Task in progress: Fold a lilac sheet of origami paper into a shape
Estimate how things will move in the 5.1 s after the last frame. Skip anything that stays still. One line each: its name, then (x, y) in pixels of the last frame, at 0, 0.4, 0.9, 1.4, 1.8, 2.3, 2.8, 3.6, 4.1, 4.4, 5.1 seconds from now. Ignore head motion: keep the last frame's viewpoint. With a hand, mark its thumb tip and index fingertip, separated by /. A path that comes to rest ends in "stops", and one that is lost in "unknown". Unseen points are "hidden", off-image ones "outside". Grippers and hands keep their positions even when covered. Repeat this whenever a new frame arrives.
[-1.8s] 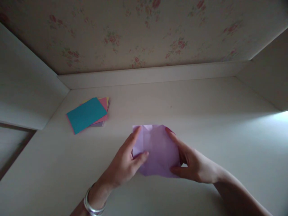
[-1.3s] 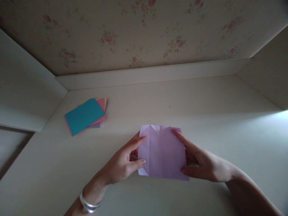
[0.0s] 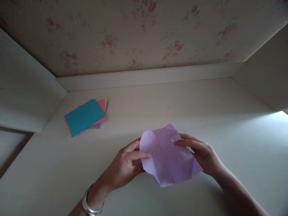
lilac origami paper: (169, 155) (162, 141) (162, 145) (159, 148) (161, 145) (160, 145) (161, 141) (157, 136) (157, 138) (167, 146) (166, 171)
left hand: (151, 165)/(155, 157) (145, 153)/(147, 157) (146, 149)/(137, 135) (144, 146)/(143, 138) (153, 153)/(154, 151) (150, 150)/(154, 151) (154, 152)/(155, 156) (150, 151)/(153, 154) (152, 152)/(155, 160) (152, 166)/(146, 141) (148, 165)/(157, 162)
right hand: (180, 149)/(175, 145) (178, 149)/(176, 151) (173, 141)/(173, 143) (173, 136)/(172, 135) (173, 133)/(173, 132) (173, 129)/(173, 128) (175, 126)/(175, 125) (158, 141)/(153, 155) (177, 126)/(171, 139) (178, 124)/(175, 137) (173, 135)/(164, 128)

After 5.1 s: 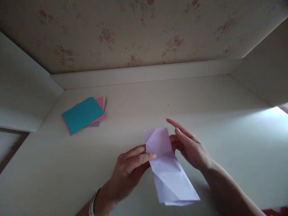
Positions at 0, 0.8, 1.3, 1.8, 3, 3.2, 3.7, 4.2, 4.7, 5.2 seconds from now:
lilac origami paper: (167, 167) (154, 138) (155, 142) (154, 147) (147, 136) (149, 135) (159, 150) (153, 143) (154, 147) (160, 164)
left hand: (150, 162)/(158, 158) (146, 150)/(148, 150) (149, 149)/(143, 132) (146, 146)/(143, 135) (146, 143)/(147, 148) (146, 143)/(147, 149) (154, 153)/(151, 166) (157, 152)/(158, 166) (147, 148)/(149, 156) (154, 154)/(150, 168)
right hand: (174, 131)/(165, 124) (162, 145)/(159, 149) (161, 136)/(158, 136) (160, 135)/(156, 134) (154, 138)/(155, 154) (156, 137)/(157, 151) (156, 136)/(159, 147) (159, 135)/(157, 143) (162, 143)/(162, 153) (156, 147)/(155, 155)

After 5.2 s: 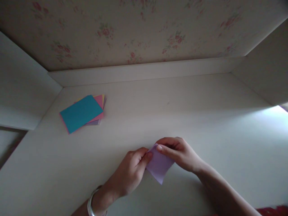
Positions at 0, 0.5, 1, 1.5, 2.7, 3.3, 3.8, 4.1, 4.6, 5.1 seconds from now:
lilac origami paper: (160, 163) (161, 165) (162, 156) (164, 156) (149, 145) (144, 139) stops
left hand: (153, 153)/(149, 167) (155, 152)/(152, 166) (149, 156)/(155, 144) (153, 160)/(159, 146) (141, 142)/(133, 128) (145, 151)/(149, 148) (143, 148)/(145, 151) (143, 148)/(145, 151) (142, 148)/(147, 148) (142, 154)/(151, 148)
right hand: (156, 146)/(155, 154) (157, 144)/(164, 157) (160, 136)/(162, 149) (160, 137)/(155, 135) (163, 159)/(155, 158) (160, 146)/(158, 149) (155, 138)/(158, 143) (155, 139)/(157, 143) (155, 138)/(158, 143) (157, 137)/(156, 133)

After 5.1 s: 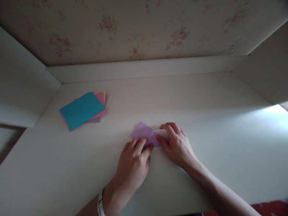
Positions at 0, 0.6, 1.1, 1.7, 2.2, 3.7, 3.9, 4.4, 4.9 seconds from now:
lilac origami paper: (146, 135) (147, 134) (147, 135) (144, 134) (154, 141) (152, 143) (152, 142) (152, 140) (153, 137)
left hand: (145, 151)/(154, 145) (154, 155)/(155, 143) (154, 155)/(155, 142) (142, 149)/(152, 137) (146, 140)/(148, 136) (147, 145)/(149, 141) (146, 145)/(149, 143) (148, 154)/(153, 154) (148, 146)/(150, 148)
right hand: (160, 134)/(160, 131) (162, 134)/(159, 128) (168, 155)/(161, 141) (181, 140)/(174, 131) (176, 153)/(163, 147) (164, 161)/(158, 158) (164, 158)/(158, 157) (166, 150)/(161, 151) (162, 138)/(162, 142)

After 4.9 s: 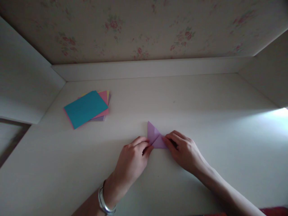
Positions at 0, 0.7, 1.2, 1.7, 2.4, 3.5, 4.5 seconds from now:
left hand: (150, 146)/(152, 148) (147, 151)/(156, 145) (151, 153)/(154, 143) (151, 155)/(151, 144) (154, 153)/(155, 142) (151, 150)/(154, 142) (151, 144)/(147, 136)
right hand: (165, 138)/(164, 142) (165, 136)/(163, 138) (167, 135)/(164, 134) (171, 140)/(161, 135) (161, 144)/(156, 135) (180, 142)/(174, 133) (171, 140)/(166, 131)

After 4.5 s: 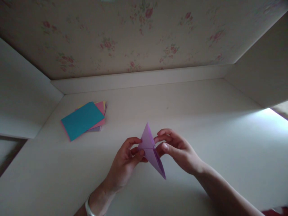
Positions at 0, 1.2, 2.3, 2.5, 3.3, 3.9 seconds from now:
lilac origami paper: (151, 150) (143, 152) (150, 159) (147, 164) (148, 162) (150, 160)
left hand: (145, 151)/(141, 144) (138, 152)/(142, 137) (145, 163)/(147, 142) (142, 146)/(141, 141) (144, 147)/(146, 149) (143, 149)/(139, 142)
right hand: (162, 146)/(158, 137) (152, 153)/(146, 141) (161, 149)/(148, 150) (159, 153)/(145, 155) (151, 150)/(145, 146) (157, 143)/(150, 140)

